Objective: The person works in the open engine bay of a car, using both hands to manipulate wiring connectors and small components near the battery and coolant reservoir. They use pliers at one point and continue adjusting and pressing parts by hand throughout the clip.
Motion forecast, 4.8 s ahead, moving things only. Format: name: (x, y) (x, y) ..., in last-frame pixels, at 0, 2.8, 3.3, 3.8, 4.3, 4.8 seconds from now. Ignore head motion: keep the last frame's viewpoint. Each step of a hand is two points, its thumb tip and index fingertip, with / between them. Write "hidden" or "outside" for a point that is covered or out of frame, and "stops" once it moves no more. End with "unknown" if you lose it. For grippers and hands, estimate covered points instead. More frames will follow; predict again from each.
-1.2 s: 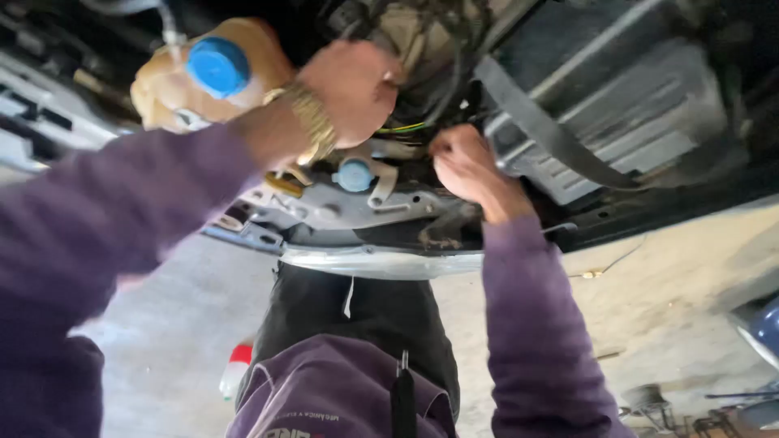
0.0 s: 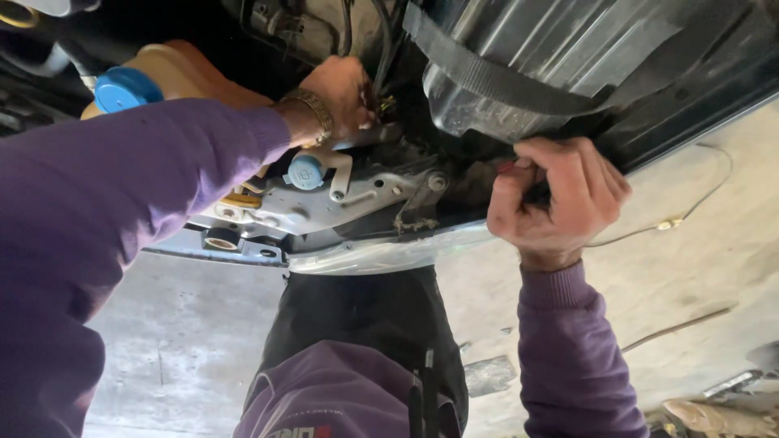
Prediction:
green lighter: hidden hidden hidden hidden (431, 89) (438, 66)
cigarette: hidden outside (228, 383) (294, 315) (293, 311) (292, 318)
yellow and green wire bundle: (385, 105) hidden (412, 87) stops
left hand: (368, 117)/(363, 108) outside (273, 325)/(269, 320) (304, 314)/(300, 307) (303, 311)/(298, 304) (308, 314)/(303, 308)

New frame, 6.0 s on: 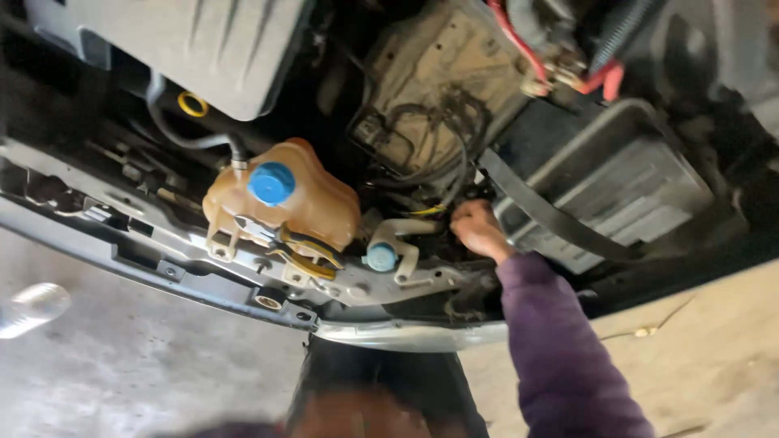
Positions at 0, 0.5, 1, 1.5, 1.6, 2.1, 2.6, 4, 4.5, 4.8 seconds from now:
green lighter: hidden hidden hidden hidden hidden (470, 232) hidden (444, 222) stops
right hand: (458, 223)/(459, 220) (457, 207)/(459, 201) (458, 213)/(462, 202) (456, 218)/(455, 211) (456, 216)/(452, 209) (462, 211)/(459, 207) (458, 212)/(456, 207) (447, 216)/(449, 213) (451, 215)/(453, 213) (453, 207)/(452, 206)

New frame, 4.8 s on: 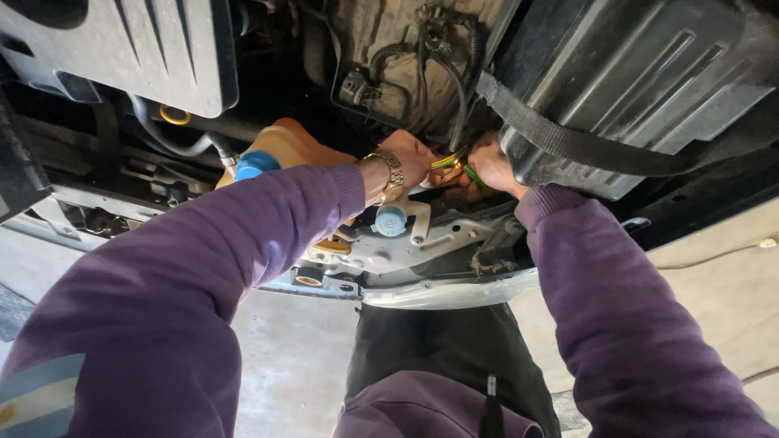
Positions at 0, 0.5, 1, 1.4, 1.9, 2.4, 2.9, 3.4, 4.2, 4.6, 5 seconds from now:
green lighter: (471, 174) (476, 164) hidden hidden hidden hidden hidden (482, 154) (467, 154) stops
yellow and green wire bundle: (444, 161) (449, 159) (447, 153) (442, 154) (440, 150) (437, 145) (439, 151) (441, 148) (441, 152) stops
left hand: (429, 162)/(437, 170) (435, 158)/(436, 168) (432, 160)/(438, 165) (437, 166)/(431, 167) (428, 161)/(432, 163) (423, 155)/(430, 159) (428, 157)/(431, 166) (421, 151)/(420, 153) (434, 162)/(426, 158) stops
right hand: (473, 159)/(474, 158) (481, 152)/(475, 149) (480, 152)/(482, 140) (474, 152)/(481, 139) (487, 161)/(494, 149) (473, 195)/(481, 184) (451, 159)/(460, 151) (475, 170)/(473, 145) (470, 156)/(460, 149) (473, 157)/(460, 153) (475, 159)/(454, 157)

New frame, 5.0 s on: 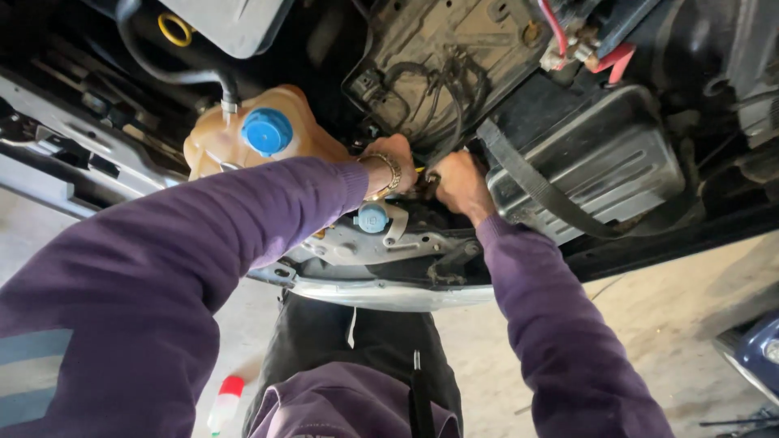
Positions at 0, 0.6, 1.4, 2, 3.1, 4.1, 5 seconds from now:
yellow-handled cutting pliers: (319, 234) (319, 234) (319, 234) (319, 234) (319, 234) (273, 212) (385, 274)
green lighter: (433, 179) (433, 181) (432, 177) (474, 181) (367, 278) (246, 311) (246, 311)
roll of black electrical tape: (258, 245) (258, 245) (258, 245) (258, 245) (258, 245) (255, 279) (277, 294)
yellow and green wire bundle: (420, 169) (418, 171) (415, 170) (428, 168) (365, 187) stops
left hand: (406, 177)/(398, 166) (404, 174)/(397, 164) (400, 175)/(393, 164) (388, 174)/(387, 169) (191, 247)/(192, 231) (273, 297)/(231, 271) (280, 324)/(209, 296)
right hand: (439, 183)/(423, 175) (439, 188)/(426, 175) (435, 187)/(428, 175) (465, 195)/(459, 195) (371, 281)/(377, 259) (272, 246)/(257, 192) (316, 326)/(331, 246)

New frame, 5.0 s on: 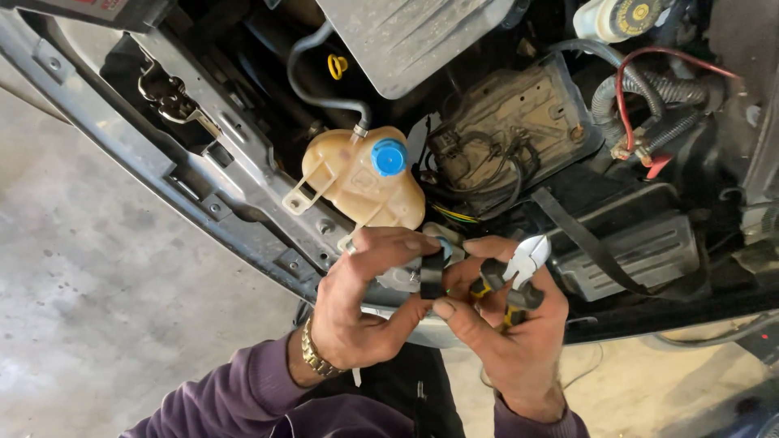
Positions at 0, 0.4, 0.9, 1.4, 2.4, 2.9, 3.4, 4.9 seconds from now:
yellow-handled cutting pliers: (514, 280) (505, 298) (513, 297) (486, 304) (476, 291) (437, 270) (424, 255) (418, 220)
roll of black electrical tape: (432, 273) (438, 269) (449, 251) (441, 261) (447, 253) (417, 257) (401, 255) (374, 218)
left hand: (428, 299)/(415, 252) (438, 310)/(423, 258) (430, 273)/(421, 260) (409, 263)/(408, 259) (428, 270)/(421, 256) (404, 280)/(394, 263) (384, 269)/(376, 252) (363, 202)/(368, 206)
right hand: (447, 312)/(478, 245) (440, 303)/(469, 256) (444, 288)/(489, 258) (434, 289)/(469, 265) (441, 275)/(474, 254) (412, 284)/(438, 248) (389, 271)/(422, 242) (455, 254)/(435, 199)

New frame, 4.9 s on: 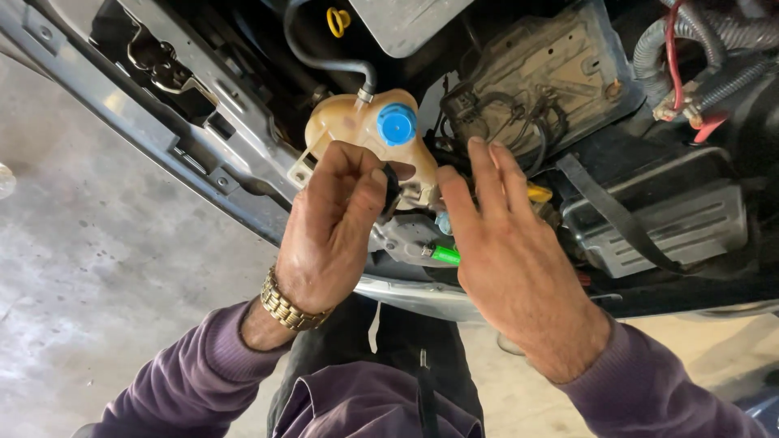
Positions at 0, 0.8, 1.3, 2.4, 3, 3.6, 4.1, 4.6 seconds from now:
yellow-handled cutting pliers: (436, 195) (346, 237) (399, 194) (439, 221) stops
roll of black electrical tape: (387, 191) (306, 218) hidden (409, 156) hidden hidden hidden hidden
left hand: (375, 174)/(381, 178) (288, 218)/(298, 214) (356, 160)/(350, 148) (536, 260)/(531, 251) (498, 207)/(498, 199) (510, 208)/(509, 194) (512, 206)/(513, 194) (514, 205)/(516, 193)
right hand: (474, 230)/(453, 171) (377, 248)/(368, 222) (390, 215)/(418, 174) (525, 285)/(522, 275) (520, 216)/(522, 215) (522, 215)/(523, 211) (513, 212)/(517, 211) (511, 211)/(517, 208)

